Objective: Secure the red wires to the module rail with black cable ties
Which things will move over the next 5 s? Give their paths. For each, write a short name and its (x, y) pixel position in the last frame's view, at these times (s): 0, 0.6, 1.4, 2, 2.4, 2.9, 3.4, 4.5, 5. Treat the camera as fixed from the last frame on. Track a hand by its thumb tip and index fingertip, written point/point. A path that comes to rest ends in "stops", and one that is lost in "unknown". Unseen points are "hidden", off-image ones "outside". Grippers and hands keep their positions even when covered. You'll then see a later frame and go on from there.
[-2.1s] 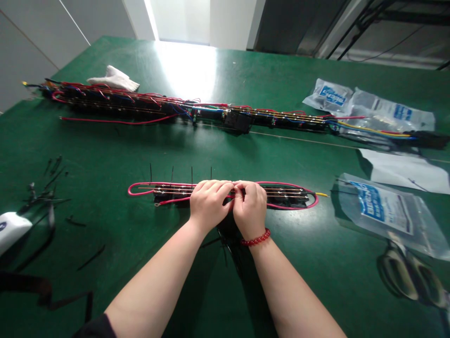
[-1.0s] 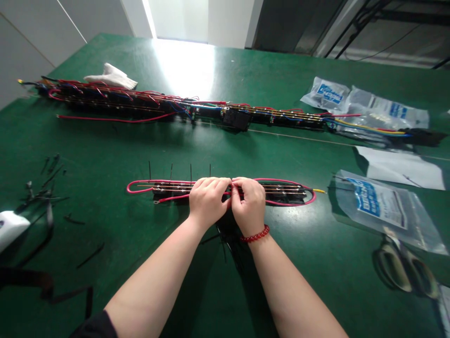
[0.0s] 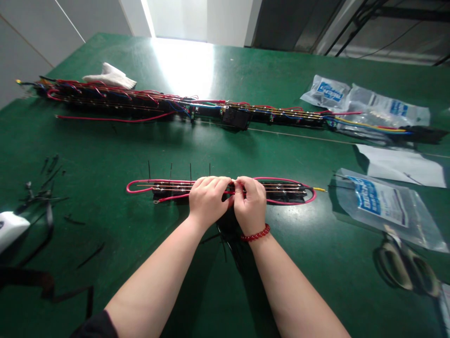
looped red wire: (233, 186) (234, 186) (234, 186) (231, 186) (231, 186) (232, 193) stops
black cable tie: (235, 183) (235, 183) (235, 183) (232, 182) (231, 182) (230, 175) stops
left hand: (231, 190)/(232, 182) (232, 189)/(232, 182) (233, 189)/(233, 183) (230, 191)/(230, 180) (231, 192)/(228, 181) (239, 196)/(229, 180) stops
right hand: (238, 184)/(234, 183) (239, 184)/(233, 183) (238, 183)/(234, 183) (237, 183)/(232, 183) (235, 184)/(230, 185) (231, 173)/(232, 176) stops

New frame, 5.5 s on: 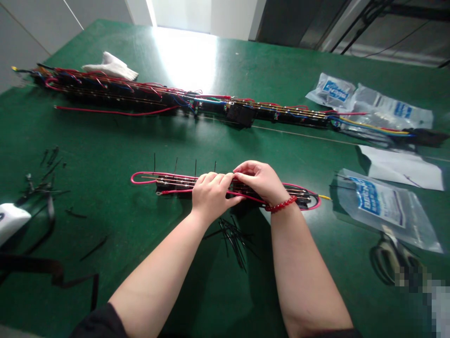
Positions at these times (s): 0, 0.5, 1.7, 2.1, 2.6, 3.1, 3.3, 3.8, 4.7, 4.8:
right hand: (234, 175)/(235, 173) (234, 172)/(236, 173) (236, 170)/(236, 173) (236, 169)/(237, 172) (235, 171)/(237, 173) (235, 170)/(237, 172) (236, 170)/(237, 171) (239, 169)/(240, 171) stops

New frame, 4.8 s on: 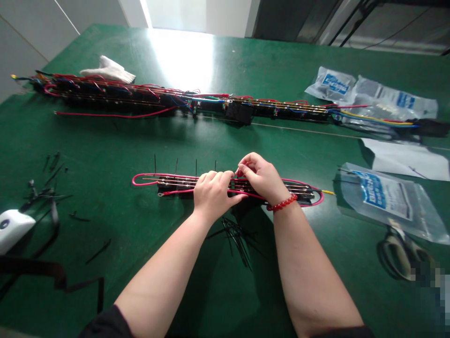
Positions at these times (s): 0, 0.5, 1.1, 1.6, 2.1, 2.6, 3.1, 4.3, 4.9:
looped red wire: (236, 191) (236, 192) (235, 192) (234, 191) (235, 192) (235, 191) (235, 192) (243, 204) (243, 204)
black cable tie: (238, 171) (235, 174) (234, 173) (232, 173) (235, 172) (235, 171) (236, 170) (228, 182) (228, 182)
left hand: (243, 192)/(231, 177) (245, 192)/(232, 177) (245, 192)/(233, 178) (245, 191)/(231, 177) (245, 192)/(233, 178) (243, 192)/(234, 177) (244, 192)/(234, 177) (243, 196)/(235, 183) (243, 199)/(246, 180)
right hand: (240, 166)/(240, 167) (238, 174)/(236, 175) (236, 173)/(235, 176) (234, 169)/(235, 174) (237, 168)/(235, 172) (236, 167)/(236, 173) (238, 165)/(238, 171) (278, 256)/(284, 239) (278, 255)/(283, 240)

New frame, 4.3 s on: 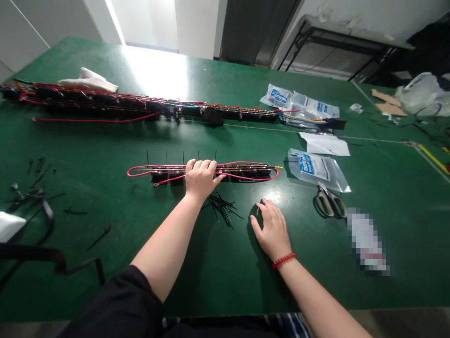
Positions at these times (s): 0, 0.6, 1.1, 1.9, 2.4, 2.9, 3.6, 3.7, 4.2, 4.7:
looped red wire: (221, 173) (221, 173) (221, 173) (221, 173) (221, 173) (221, 173) (225, 190) stops
left hand: (223, 175)/(216, 167) (223, 178)/(223, 163) (224, 181)/(221, 168) (223, 183)/(219, 173) (223, 183)/(219, 175) (223, 191)/(219, 181) stops
right hand: (252, 216)/(256, 204) (252, 215)/(255, 205) (255, 218)/(257, 205) (255, 218)/(254, 206) (254, 217)/(253, 206) (253, 218)/(250, 210) (238, 202)/(236, 201) stops

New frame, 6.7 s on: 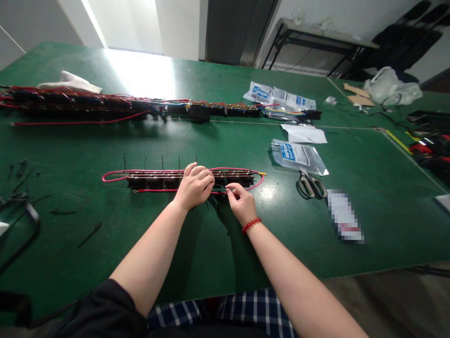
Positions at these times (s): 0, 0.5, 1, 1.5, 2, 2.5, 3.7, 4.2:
left hand: (213, 182)/(215, 184) (214, 183)/(214, 185) (214, 182)/(216, 181) (213, 177)/(207, 167) (212, 178)/(211, 170) stops
right hand: (228, 190)/(225, 188) (229, 188)/(226, 186) (230, 188)/(229, 185) (232, 189)/(232, 192) (232, 189)/(231, 192) (236, 187)/(235, 189) (257, 193)/(257, 197) (263, 179)/(266, 180)

